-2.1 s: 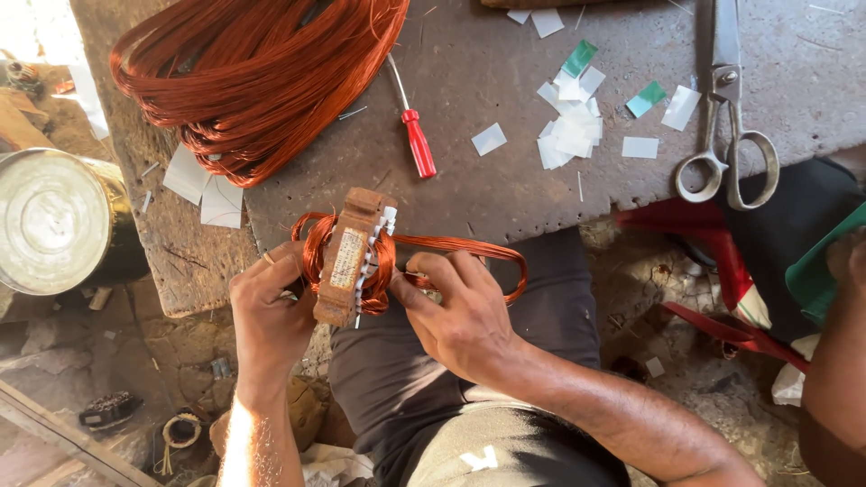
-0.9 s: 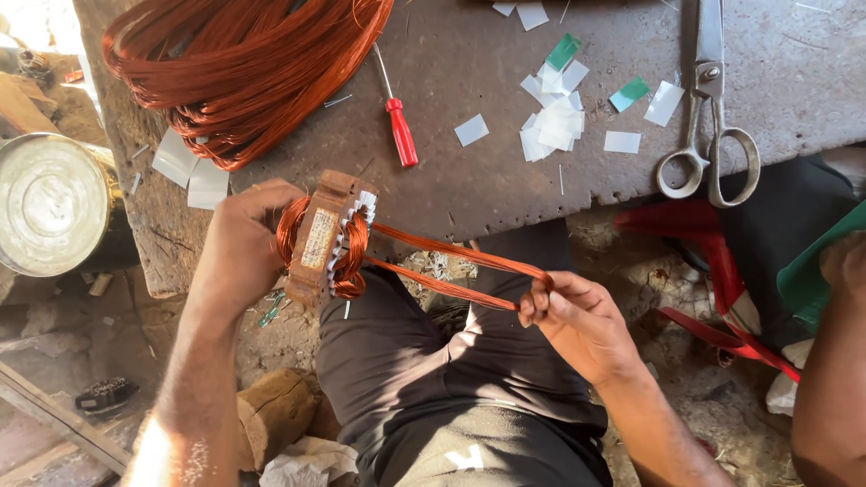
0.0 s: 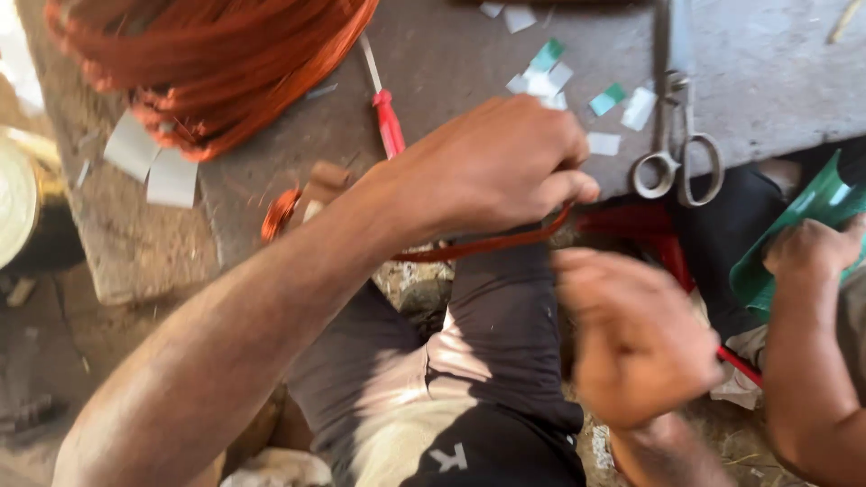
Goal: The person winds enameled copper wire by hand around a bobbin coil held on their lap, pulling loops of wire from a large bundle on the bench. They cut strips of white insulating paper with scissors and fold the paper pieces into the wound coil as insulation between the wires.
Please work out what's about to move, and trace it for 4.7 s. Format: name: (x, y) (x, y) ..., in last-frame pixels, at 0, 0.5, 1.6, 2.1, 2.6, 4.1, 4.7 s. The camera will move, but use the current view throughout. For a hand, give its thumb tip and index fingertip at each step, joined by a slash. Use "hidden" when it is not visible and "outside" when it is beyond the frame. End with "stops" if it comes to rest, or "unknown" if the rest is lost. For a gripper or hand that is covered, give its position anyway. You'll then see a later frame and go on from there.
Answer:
motor stator with copper windings: (317, 196) (317, 196) hidden (298, 251) stops
small copper wire loop: (487, 243) (436, 274) (440, 211) (395, 227) (384, 231) (375, 226) (373, 225)
left hand: (586, 200)/(543, 197) (567, 204)/(519, 202) (507, 101)/(470, 111) (221, 184)/(233, 185) (300, 258)/(318, 239) (292, 251)/(299, 235) (278, 244)/(278, 237)
right hand: (572, 266)/(571, 251) (534, 286)/(501, 278) (436, 207)/(414, 183) (350, 283)/(344, 269) (353, 286)/(345, 271) (355, 277)/(353, 261) (356, 284)/(343, 272)

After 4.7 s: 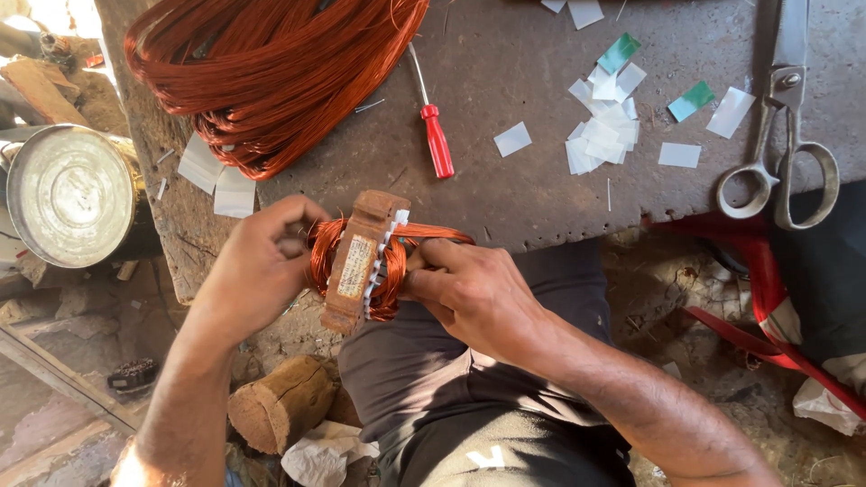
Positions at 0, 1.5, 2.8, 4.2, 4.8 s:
small copper wire loop: (433, 234) (435, 251) (441, 272) (424, 282) (418, 282)
left hand: (338, 252)/(338, 244) (350, 260)/(357, 231) (329, 246)/(355, 229) (346, 247)/(367, 235) (349, 245)/(370, 231)
right hand: (414, 297)/(401, 285) (423, 315)/(405, 296) (475, 275)/(475, 255) (418, 271)/(423, 250) (416, 258)/(403, 232)

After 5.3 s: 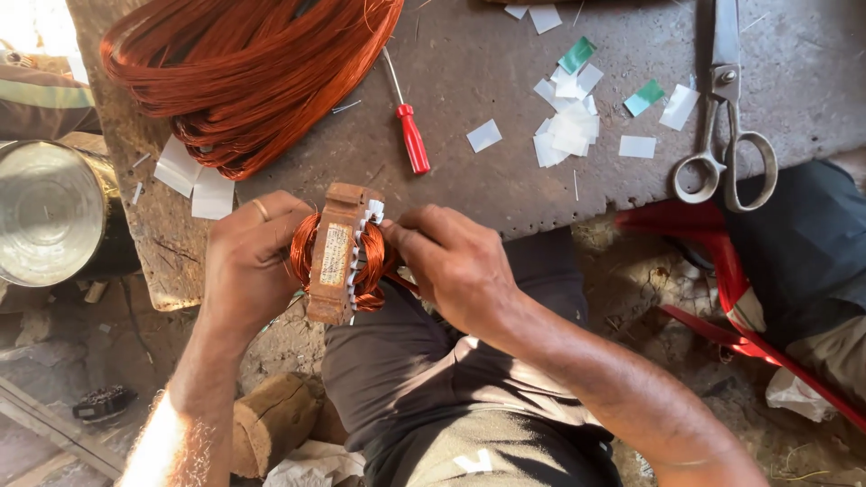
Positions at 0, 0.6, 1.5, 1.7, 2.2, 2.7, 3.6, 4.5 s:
motor stator with copper windings: (338, 253) (332, 252) (330, 244) (334, 252) (340, 257) (336, 254) (325, 269) (352, 253)
small copper wire loop: (399, 276) (393, 268) (428, 260) (432, 265) (393, 234) (431, 274) (426, 251) (403, 269)
left hand: (329, 236)/(328, 223) (323, 229)/(324, 218) (342, 221)/(355, 175) (328, 222)/(331, 212) (326, 248)/(328, 232) (344, 242)/(362, 170) (364, 237)/(351, 188) (369, 234)/(390, 196)
right hand: (407, 250)/(389, 222) (390, 239)/(389, 225) (454, 248)/(450, 237) (461, 249)/(457, 239) (405, 298)/(391, 285) (496, 292)/(490, 268) (507, 283)/(479, 270) (427, 313)/(409, 312)

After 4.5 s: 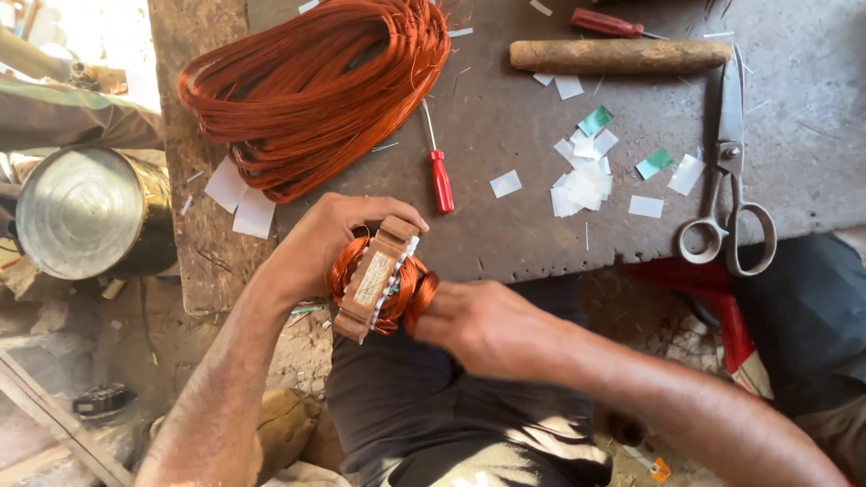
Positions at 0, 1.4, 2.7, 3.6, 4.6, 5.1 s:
motor stator with copper windings: (377, 277) (389, 269) (393, 251) (395, 249) (393, 250) (380, 256)
small copper wire loop: (422, 298) (437, 253) (426, 233) (427, 232) (420, 233) (412, 243)
left hand: (395, 261)/(419, 229) (364, 304)/(371, 293) (367, 284)/(382, 279) (352, 299)/(380, 277) (362, 298)/(378, 268) (354, 289)/(370, 236)
right hand: (439, 342)/(422, 339) (420, 316)/(405, 290) (423, 311)/(414, 286) (426, 298)/(421, 281) (425, 291)/(420, 272) (429, 301)/(416, 280)

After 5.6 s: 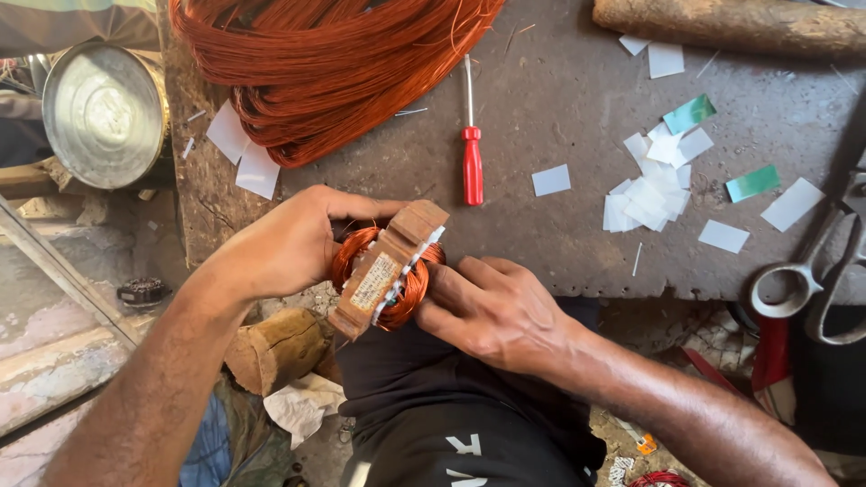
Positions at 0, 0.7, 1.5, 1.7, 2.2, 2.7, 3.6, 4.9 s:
motor stator with copper windings: (386, 271) (386, 269) (401, 259) (401, 259) (401, 259) (401, 259) (401, 259) (433, 240)
small copper wire loop: (432, 256) (467, 275) (507, 311) (507, 311) (507, 311) (507, 311) (507, 311) (510, 228)
small white insulating paper piece: hidden hidden hidden hidden hidden (604, 359) (490, 341) hidden
left hand: (373, 261)/(418, 206) (371, 261)/(407, 204) (291, 268)/(270, 230) (449, 400)/(438, 385) (563, 412)/(574, 400) (577, 370)/(587, 338) (344, 401)/(350, 384) (418, 231)/(428, 198)
right hand: (442, 311)/(431, 302) (567, 283)/(557, 269) (661, 256)/(710, 209) (673, 260)/(717, 213) (646, 291)/(708, 238) (617, 369)/(626, 360) (502, 366)/(510, 353) (469, 280)/(468, 261)

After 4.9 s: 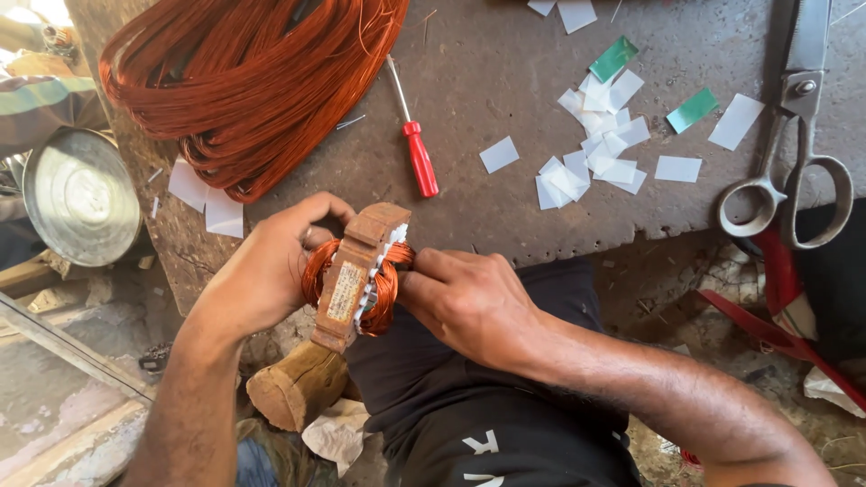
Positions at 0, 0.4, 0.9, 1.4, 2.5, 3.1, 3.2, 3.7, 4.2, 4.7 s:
motor stator with copper windings: (357, 276) (358, 274) (350, 271) (349, 274) (330, 305) (337, 309) (334, 304) (326, 305) (331, 299) (334, 298)
small copper wire loop: (401, 254) (405, 254) (400, 253) (395, 258) hidden (390, 325) (386, 307) (378, 296) (375, 298) (386, 310)
left hand: (355, 267)/(358, 234) (350, 268)/(364, 236) (348, 269)/(363, 231) (350, 281)/(364, 220) (333, 268)/(284, 220) (313, 269)/(296, 219) (314, 275)/(286, 202) (332, 274)/(318, 218) (327, 268)/(311, 216) (322, 290)/(335, 300)
right hand: (410, 303)/(403, 286) (430, 307)/(400, 289) (425, 304)/(393, 285) (416, 293)/(404, 280) (388, 274)/(359, 251) (425, 318)/(404, 305) (418, 292)/(396, 278) (378, 277)/(369, 238) (386, 257)/(378, 244) (426, 294)/(398, 265)

